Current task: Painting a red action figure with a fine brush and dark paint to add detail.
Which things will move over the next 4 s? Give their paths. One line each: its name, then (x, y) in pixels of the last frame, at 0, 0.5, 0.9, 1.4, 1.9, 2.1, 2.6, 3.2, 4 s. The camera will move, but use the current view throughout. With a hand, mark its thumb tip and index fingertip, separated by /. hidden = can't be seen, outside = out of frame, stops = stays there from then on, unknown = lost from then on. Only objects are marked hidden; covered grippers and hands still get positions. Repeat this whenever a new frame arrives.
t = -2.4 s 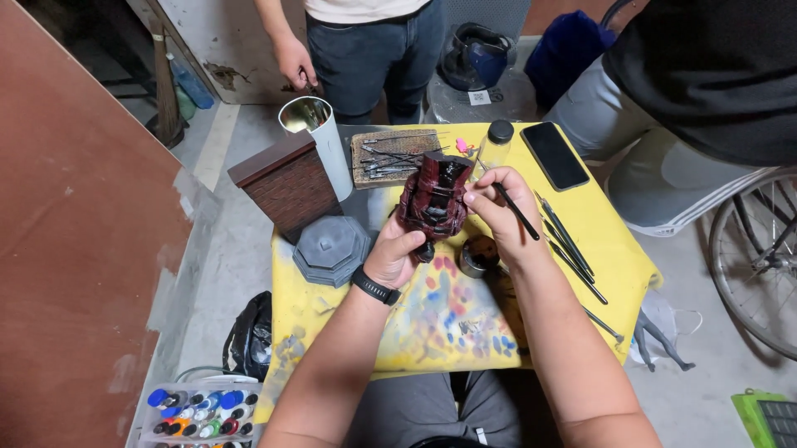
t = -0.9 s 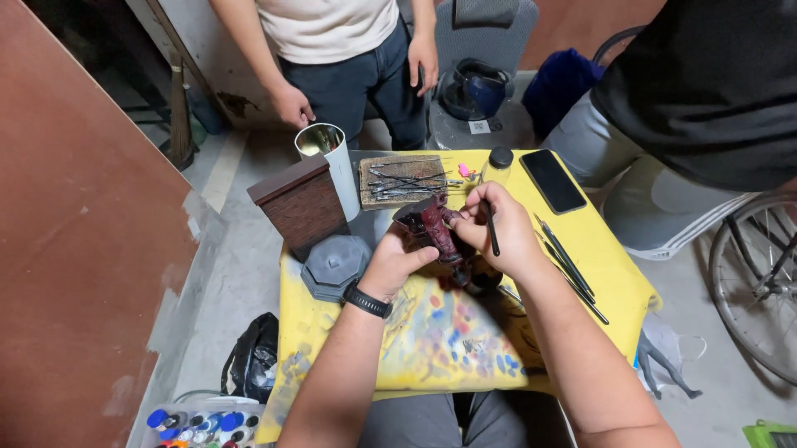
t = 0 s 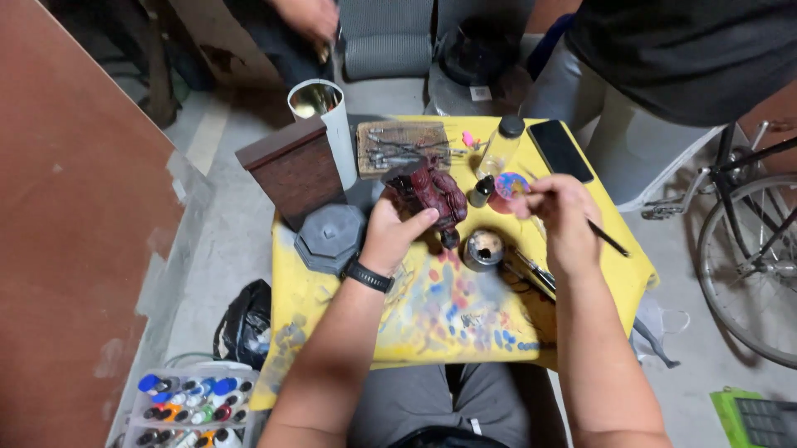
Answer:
fine black paintbrush: (585, 223) (562, 262) (552, 264) (558, 263) (561, 251) (543, 239) (513, 240) (503, 243) (502, 241)
right hand: (567, 184)/(534, 185) (527, 255)/(525, 251) (523, 256)/(516, 256) (531, 254)/(524, 254) (519, 232)/(524, 227) (502, 213)/(502, 212) (478, 215)/(477, 214) (471, 217)/(470, 215) (470, 216)/(469, 215)

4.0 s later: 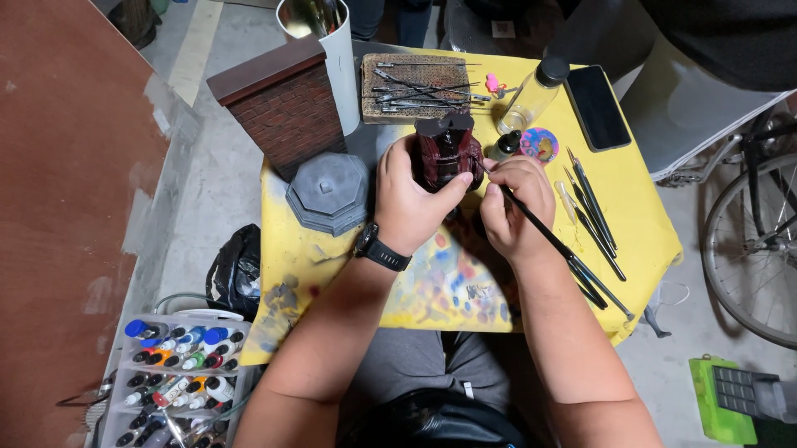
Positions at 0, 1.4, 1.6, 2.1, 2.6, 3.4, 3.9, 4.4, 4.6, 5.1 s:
fine black paintbrush: (527, 213) (532, 214) (532, 214) (533, 214) (605, 222) (584, 232) (540, 211) (522, 217) (518, 217) (512, 219)
right hand: (493, 179)/(490, 178) (498, 180)/(496, 176) (500, 179)/(499, 175) (499, 180)/(496, 178) (561, 207)/(552, 207) (548, 225)/(542, 223) (507, 181)/(514, 178) (493, 184)/(499, 185) (491, 184)/(495, 185) (486, 186)/(490, 184)

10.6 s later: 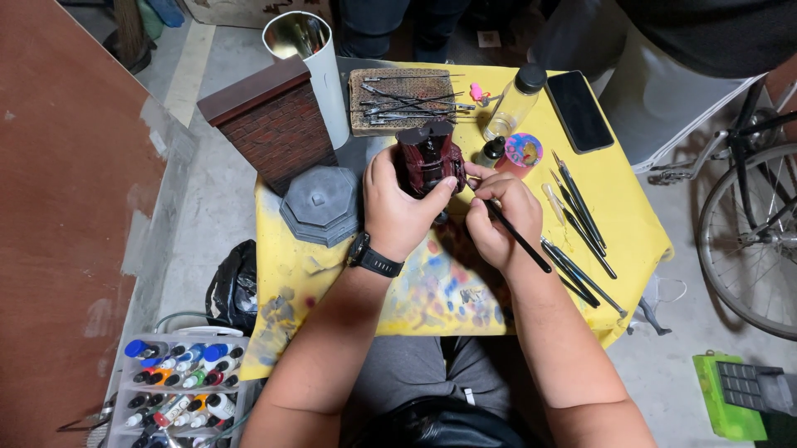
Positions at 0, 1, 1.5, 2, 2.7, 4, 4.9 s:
fine black paintbrush: (507, 223) (509, 224) (578, 228) (563, 224) (550, 205) (517, 208) (516, 208)
right hand: (475, 194)/(479, 198) (477, 198)/(480, 202) (546, 217)/(539, 214) (536, 218)/(524, 219) (513, 190)/(514, 187) (482, 188)/(481, 184) (484, 189)/(481, 185)

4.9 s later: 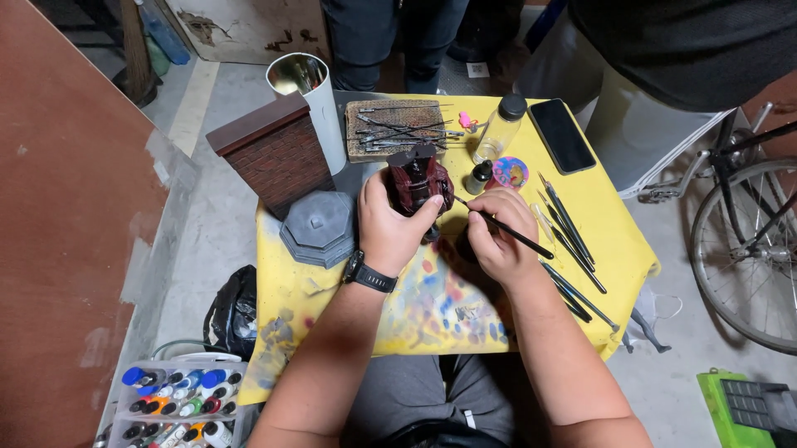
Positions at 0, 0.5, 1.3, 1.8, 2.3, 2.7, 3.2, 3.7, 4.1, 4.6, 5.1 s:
fine black paintbrush: (503, 227) (555, 239) (561, 242) (501, 236) (489, 242) (490, 242) (489, 241) (490, 242) (490, 241) (567, 203) (560, 208)
right hand: (472, 209)/(470, 205) (536, 232)/(528, 237) (531, 230)/(526, 228) (473, 217)/(475, 213) (463, 224)/(462, 218) (464, 224)/(463, 218) (466, 222)/(462, 217) (465, 223)/(463, 218) (464, 222)/(464, 219) (550, 198)/(565, 166) (527, 198)/(531, 194)

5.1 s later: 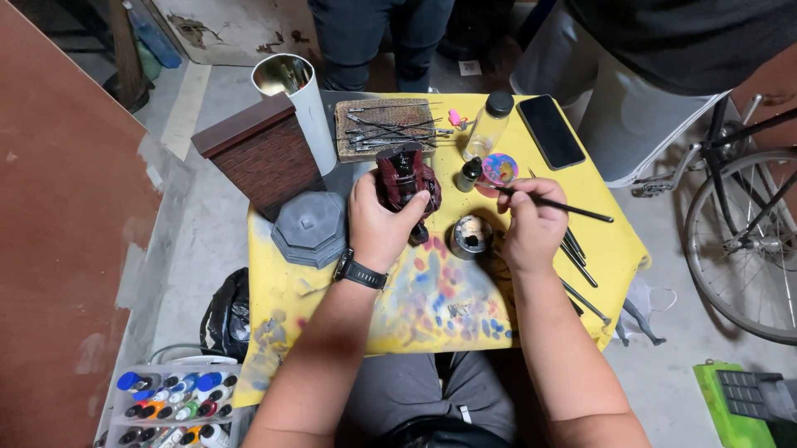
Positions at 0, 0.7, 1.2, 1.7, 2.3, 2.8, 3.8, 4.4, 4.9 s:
dark red action figure: (407, 180) (410, 184) (413, 183) (413, 188) (418, 196) (419, 194) (422, 195) (422, 196) (409, 184)
fine black paintbrush: (548, 203) (546, 213) (543, 212) (533, 200) (522, 212) (514, 216) (506, 221) (505, 222) (546, 235)
left hand: (423, 201)/(386, 177) (425, 200)/(395, 174) (428, 202)/(390, 173) (431, 206)/(394, 171) (429, 215)/(396, 177) (430, 214)/(397, 177) (431, 218)/(398, 178) (433, 219)/(400, 180) (425, 201)/(385, 167)
right hand: (516, 193)/(520, 189) (524, 217)/(522, 222) (519, 214)/(516, 219) (497, 203)/(498, 199) (479, 218)/(480, 219) (473, 218)/(472, 219) (465, 219)/(465, 222) (466, 218)/(465, 222) (517, 233)/(515, 231)

